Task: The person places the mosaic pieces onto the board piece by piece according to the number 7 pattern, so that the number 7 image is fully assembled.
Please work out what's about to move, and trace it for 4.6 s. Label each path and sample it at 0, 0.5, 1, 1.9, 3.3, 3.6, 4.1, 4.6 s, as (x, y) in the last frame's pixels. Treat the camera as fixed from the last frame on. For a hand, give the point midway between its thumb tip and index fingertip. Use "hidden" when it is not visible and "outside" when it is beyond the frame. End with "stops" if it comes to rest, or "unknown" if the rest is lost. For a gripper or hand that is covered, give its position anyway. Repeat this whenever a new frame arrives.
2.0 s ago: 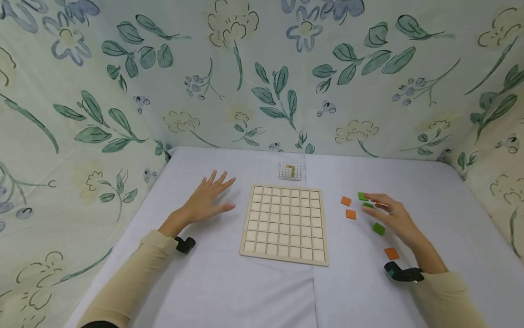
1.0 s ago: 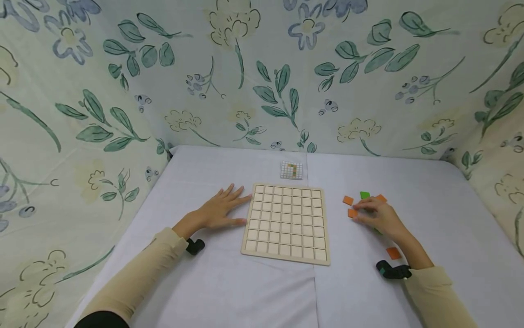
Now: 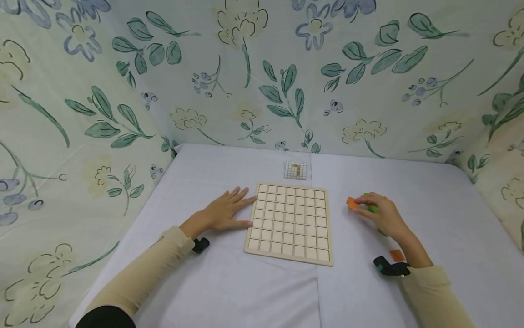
orange square mosaic tile: (354, 205) (330, 197) (297, 191) (280, 197) stops
right hand: (359, 208) (336, 199) (301, 193) (283, 198) (284, 198) (286, 196) (308, 190) (342, 189)

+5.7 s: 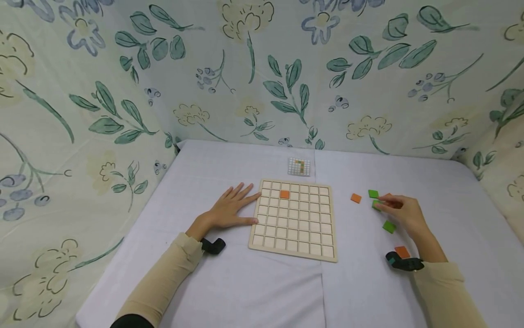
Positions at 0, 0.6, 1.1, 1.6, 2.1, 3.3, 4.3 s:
green square mosaic tile: (377, 205) (377, 205) (378, 204) (373, 198) (352, 190) (298, 192) (295, 195)
right hand: (383, 203) (384, 207) (384, 207) (381, 201) (358, 193) (303, 193) (298, 197)

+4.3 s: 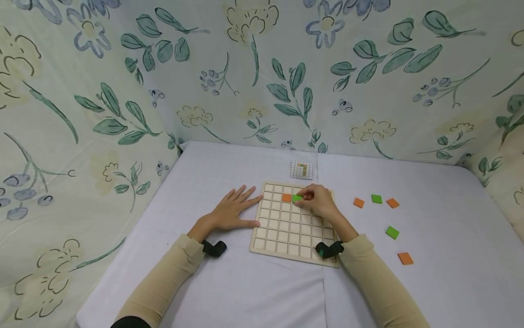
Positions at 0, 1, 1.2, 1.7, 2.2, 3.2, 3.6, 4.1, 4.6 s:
orange square mosaic tile: (359, 202) (359, 202) (359, 202) (359, 202) (359, 202) (359, 203) (359, 201) (355, 197) (340, 193)
right hand: (301, 200) (317, 191) (330, 189) (354, 191) (365, 198) (365, 204) (365, 203) (362, 199) (346, 196)

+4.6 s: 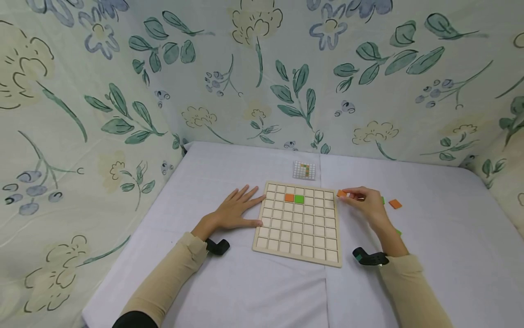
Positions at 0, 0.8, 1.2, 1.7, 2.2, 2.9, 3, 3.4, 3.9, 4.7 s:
orange square mosaic tile: (342, 193) (315, 196) (310, 198) stops
right hand: (348, 196) (318, 197) (314, 200) (313, 201) (313, 201) (332, 192) (337, 190) (359, 187) (381, 190) (387, 198)

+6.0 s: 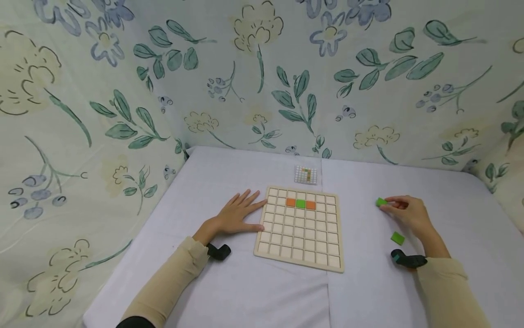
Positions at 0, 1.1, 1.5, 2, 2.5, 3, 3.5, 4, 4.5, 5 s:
green square mosaic tile: (381, 202) (357, 198) (340, 200) (322, 204) (312, 209) (311, 213) stops
right hand: (390, 205) (365, 201) (348, 203) (329, 206) (319, 212) (317, 214) (317, 215) (318, 214) (334, 204) (371, 208)

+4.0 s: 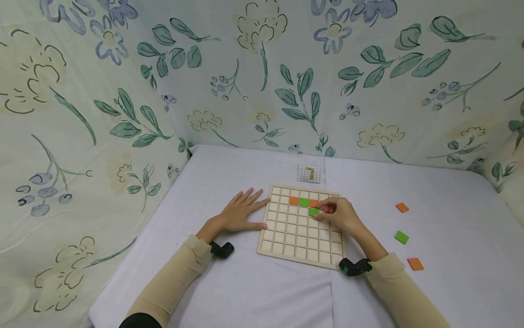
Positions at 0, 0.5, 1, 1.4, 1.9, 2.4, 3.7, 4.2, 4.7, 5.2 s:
orange square mosaic tile: (415, 263) (415, 263) (415, 263) (415, 263) (415, 263) (415, 263) (413, 261) (404, 251) (370, 234) (336, 222)
right hand: (321, 213) (338, 203) (375, 207) (402, 222) (412, 233) (421, 245) (421, 264) (411, 255) (375, 237) (342, 226)

